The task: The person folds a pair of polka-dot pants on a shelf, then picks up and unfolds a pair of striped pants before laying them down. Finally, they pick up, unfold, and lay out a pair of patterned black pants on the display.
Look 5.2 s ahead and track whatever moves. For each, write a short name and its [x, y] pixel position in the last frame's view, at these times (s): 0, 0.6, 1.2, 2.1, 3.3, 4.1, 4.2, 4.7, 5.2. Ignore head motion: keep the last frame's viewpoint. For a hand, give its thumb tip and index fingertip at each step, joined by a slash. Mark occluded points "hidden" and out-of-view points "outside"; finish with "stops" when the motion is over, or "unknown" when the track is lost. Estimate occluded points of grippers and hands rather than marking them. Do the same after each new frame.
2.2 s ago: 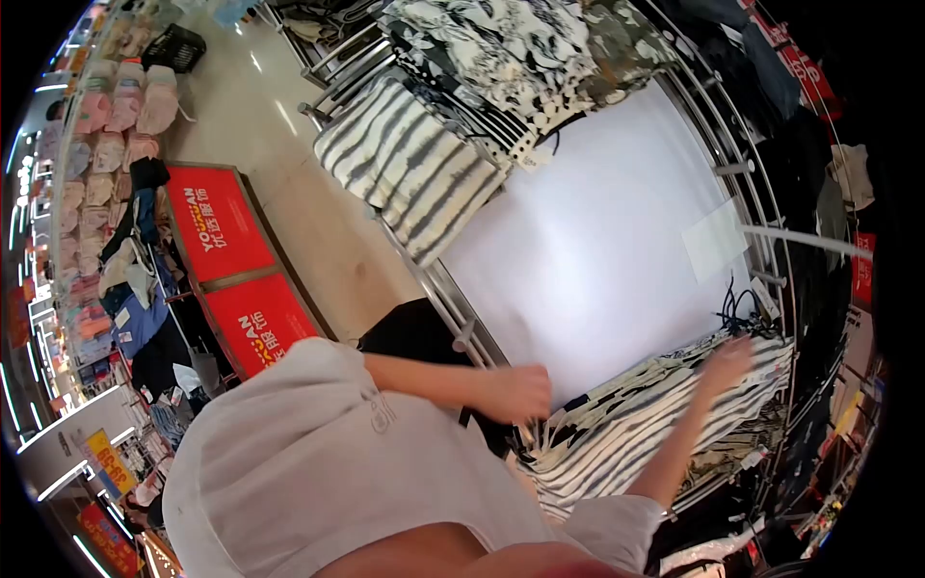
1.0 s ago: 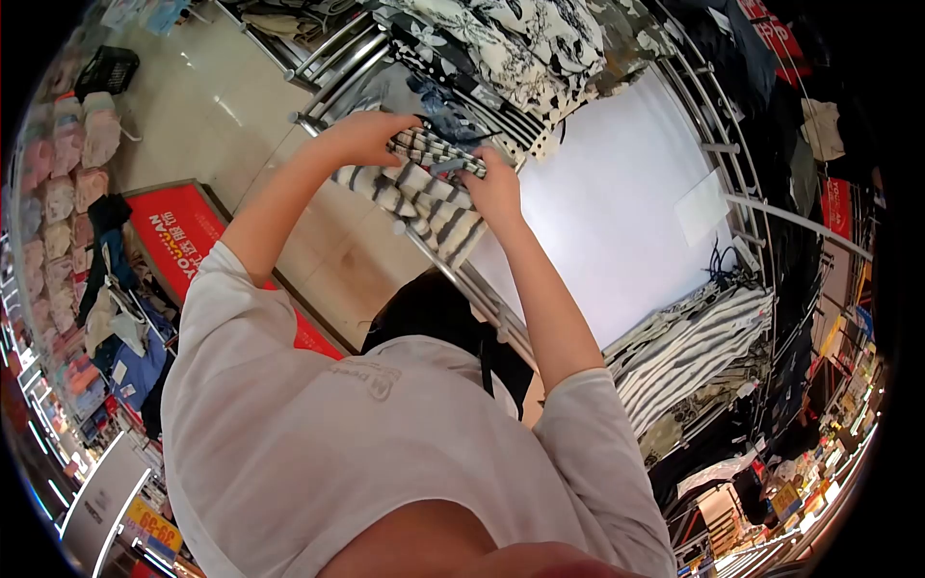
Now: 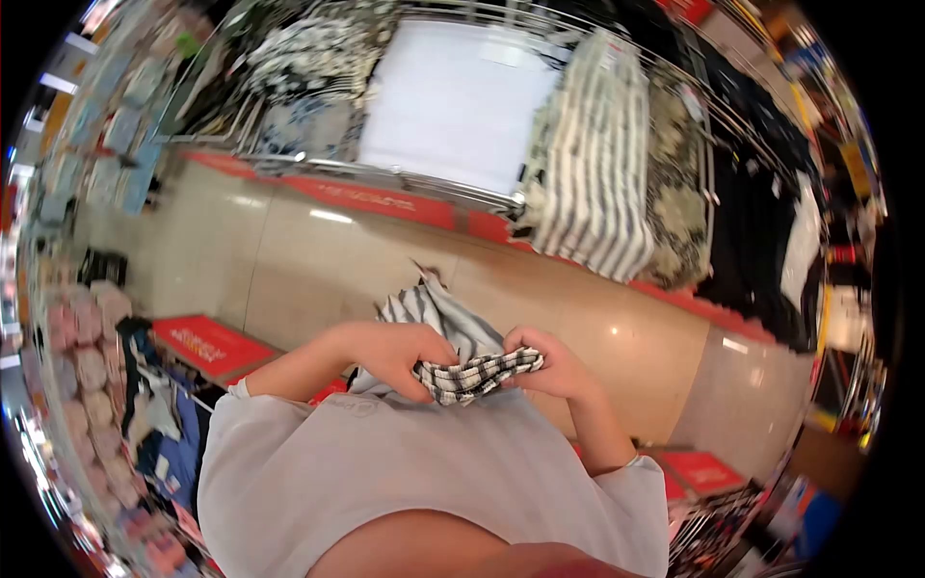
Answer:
cream and gray striped pants: [451, 340] [637, 307] [655, 81] [600, 126] [612, 155] stops
left hand: [425, 395]/[436, 386] [657, 297]/[691, 254] outside [590, 28]/[587, 12] [424, 190]/[427, 177] [286, 170]/[303, 154] [283, 169]/[299, 145] [287, 167]/[300, 153] [292, 177]/[301, 160]
right hand: [508, 377]/[510, 353] [721, 286]/[733, 261] outside [637, 51]/[644, 48] [441, 236]/[449, 225] [308, 235]/[323, 229] [293, 246]/[307, 240] [269, 285]/[284, 280] [266, 346]/[282, 350]

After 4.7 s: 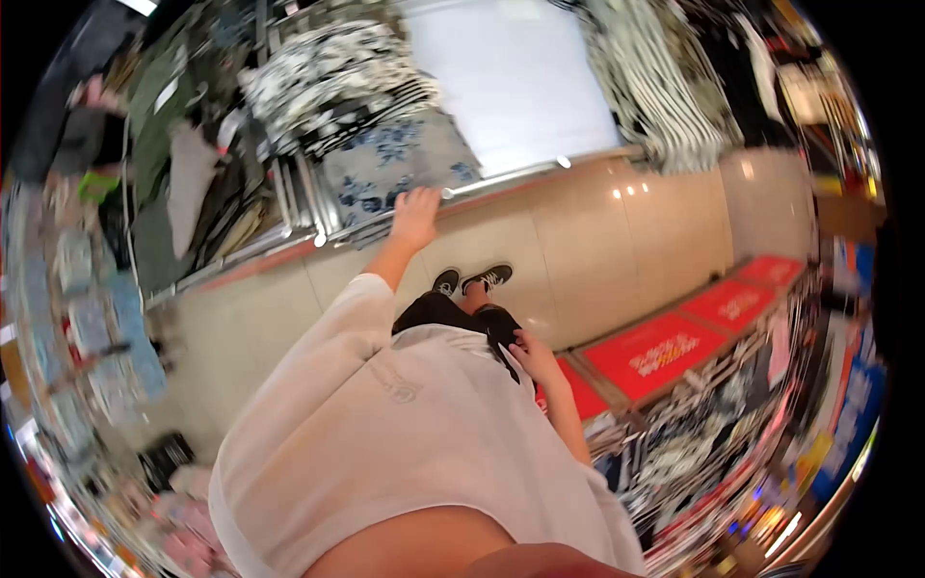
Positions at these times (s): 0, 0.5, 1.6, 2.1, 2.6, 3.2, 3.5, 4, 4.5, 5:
black and gray patterned pants: hidden [581, 478] [581, 478] [581, 477] [579, 482] [615, 499] [610, 520] [613, 510] [613, 487] [599, 489]
left hand: [429, 214]/[438, 190] [438, 222]/[436, 198] [572, 365]/[576, 352] unknown
right hand: [511, 342]/[516, 327] [536, 396]/[544, 386] [578, 471]/[593, 479] [579, 482]/[584, 482] [579, 527]/[580, 520] [620, 563]/[625, 556] [621, 567]/[627, 556] [619, 557]/[626, 547] [627, 551]/[633, 538] [611, 538]/[617, 528]

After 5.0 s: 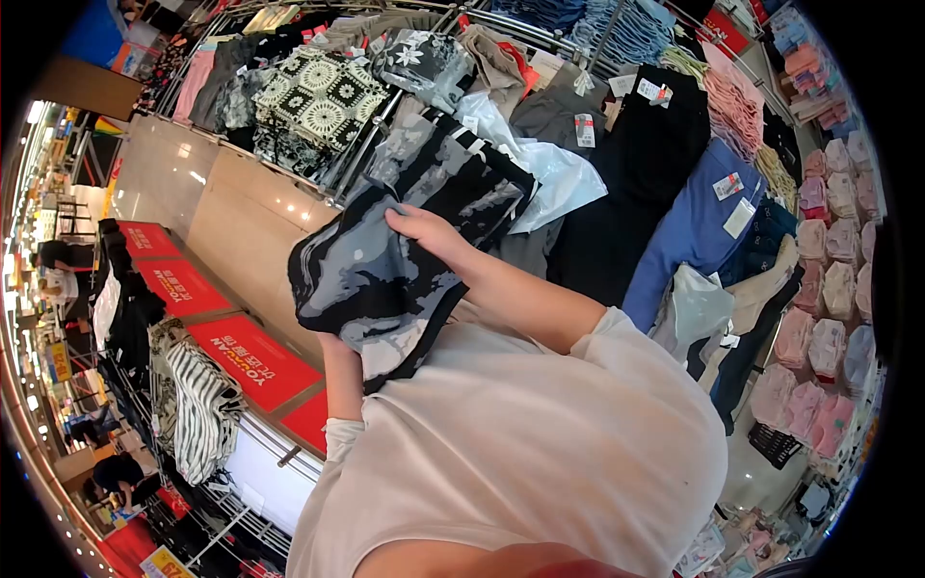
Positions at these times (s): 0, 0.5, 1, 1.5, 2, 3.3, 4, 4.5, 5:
black and gray patterned pants: [373, 282] [374, 289] [295, 329] [244, 343] [221, 390] [246, 488] [227, 472] [191, 449] [228, 450]
left hand: [313, 277]/[328, 258] [299, 296]/[315, 273] [260, 328]/[259, 297] [195, 355]/[194, 341] [191, 404]/[187, 401] [264, 497]/[266, 490] [213, 487]/[210, 491] [179, 472]/[176, 481] unknown
right hand: [384, 206]/[366, 212] [394, 212]/[379, 217] [321, 310]/[315, 312] [358, 253]/[357, 248] [245, 385]/[201, 392] [220, 504]/[214, 503] [202, 461]/[198, 460] [175, 441]/[176, 450] unknown

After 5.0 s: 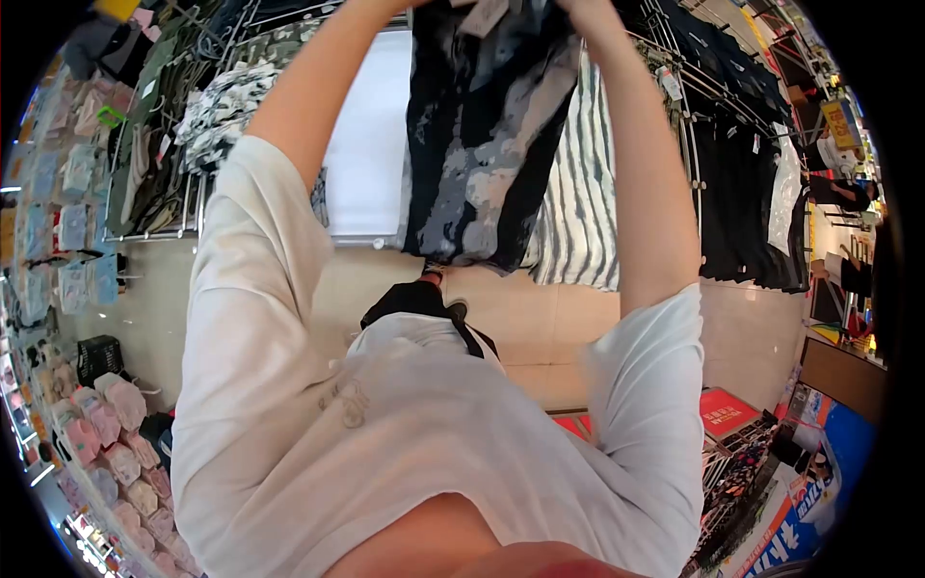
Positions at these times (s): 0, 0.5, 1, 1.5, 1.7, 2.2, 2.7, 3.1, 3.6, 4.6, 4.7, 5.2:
black and gray patterned pants: [470, 214] [470, 156] [476, 147] [467, 142] [471, 143] [460, 157] [468, 147] stops

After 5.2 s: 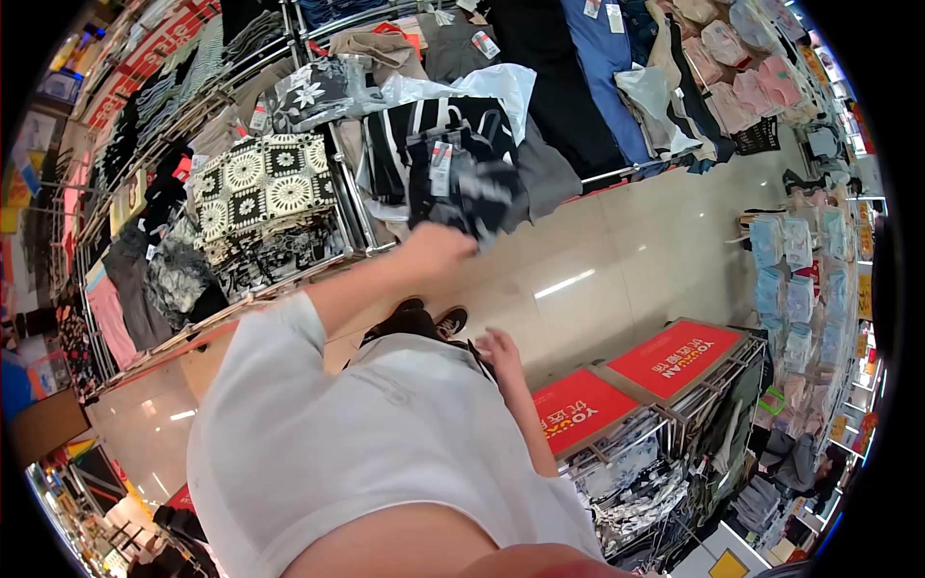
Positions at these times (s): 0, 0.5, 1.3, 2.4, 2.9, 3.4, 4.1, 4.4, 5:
black and gray patterned pants: [465, 188] [486, 302] [478, 390] [489, 543] [493, 569] outside [537, 558] [539, 572] outside
left hand: [459, 252]/[467, 244] [478, 402]/[507, 387] [465, 281]/[488, 296] [513, 570]/[511, 551] outside/[523, 573] outside [549, 549]/[567, 550] [558, 567]/[574, 570] [555, 576]/outside
right hand: [489, 334]/[484, 326] [523, 320]/[502, 300] [497, 431]/[493, 406] [470, 547]/[530, 543] outside outside [513, 563]/[516, 570] outside outside

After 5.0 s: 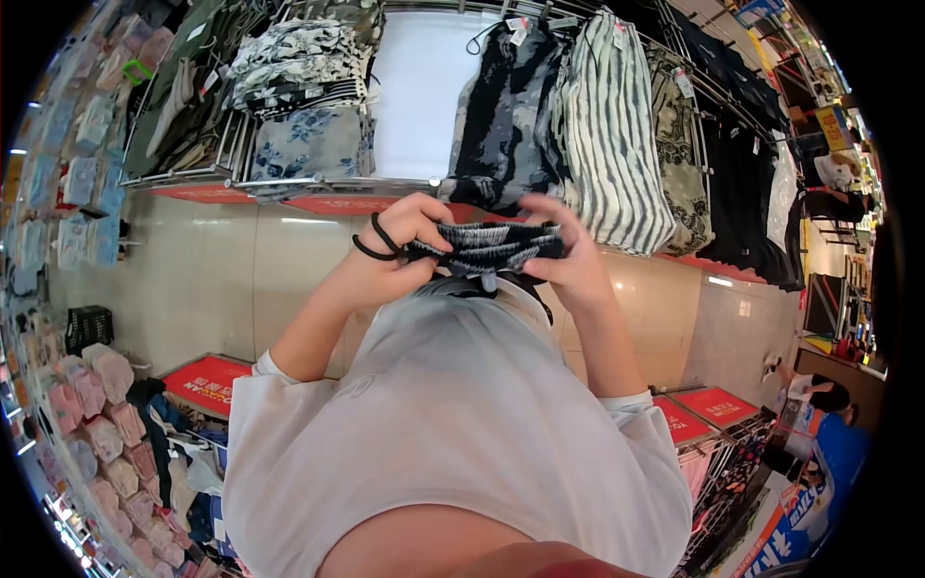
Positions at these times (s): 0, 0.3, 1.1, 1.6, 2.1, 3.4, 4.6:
black and gray patterned pants: [484, 249] [512, 183] [533, 190] [518, 285] hidden [518, 100] [508, 94]
left hand: [434, 253]/[444, 238] [459, 113]/[463, 88] [472, 206]/[479, 164] [464, 298]/[486, 271] unknown
right hand: [521, 253]/[528, 204] [576, 142]/[585, 117] [589, 203]/[604, 154] [574, 338]/[595, 284] unknown

